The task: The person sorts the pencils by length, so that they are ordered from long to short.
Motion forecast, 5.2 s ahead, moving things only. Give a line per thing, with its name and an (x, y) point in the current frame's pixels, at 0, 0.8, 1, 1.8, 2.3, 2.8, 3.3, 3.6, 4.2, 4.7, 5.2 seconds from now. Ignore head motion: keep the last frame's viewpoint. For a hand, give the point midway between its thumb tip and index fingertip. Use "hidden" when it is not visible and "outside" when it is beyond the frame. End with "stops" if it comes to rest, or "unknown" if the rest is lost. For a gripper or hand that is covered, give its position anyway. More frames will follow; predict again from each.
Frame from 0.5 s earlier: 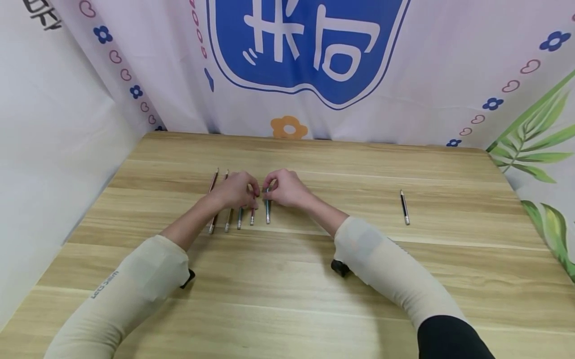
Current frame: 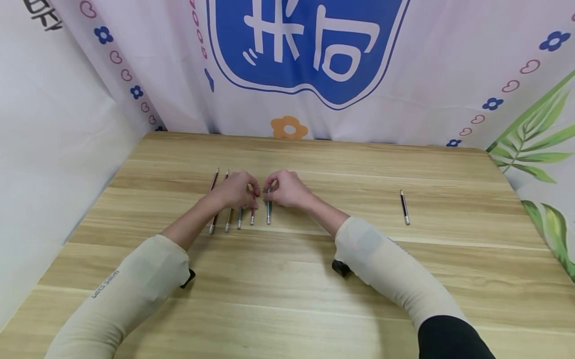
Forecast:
left hand: (251, 202) (249, 201) (249, 201) (250, 196) (259, 195) (276, 195) (272, 197) (266, 200) stops
right hand: (257, 195) (256, 197) (256, 198) (264, 193) (283, 191) (307, 193) (329, 194) (345, 192) (381, 188) (391, 195) (392, 198)

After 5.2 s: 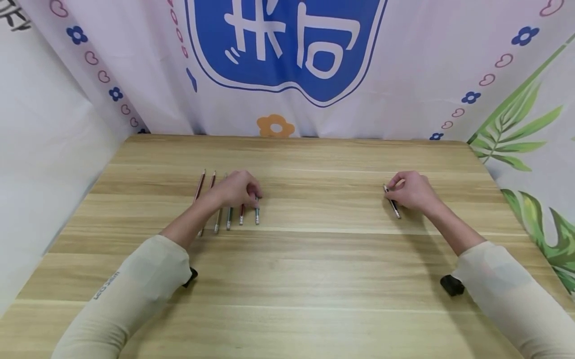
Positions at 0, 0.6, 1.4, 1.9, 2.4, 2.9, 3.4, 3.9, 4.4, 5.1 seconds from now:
short black pencil: (393, 201) (385, 200) (355, 199) (343, 198) (330, 197) (320, 196) (305, 198) (291, 200) (282, 200) (275, 200)
right hand: (378, 193) (372, 190) (343, 189) (332, 188) (318, 187) (309, 186) (294, 189) (279, 191) (270, 192) (264, 191)

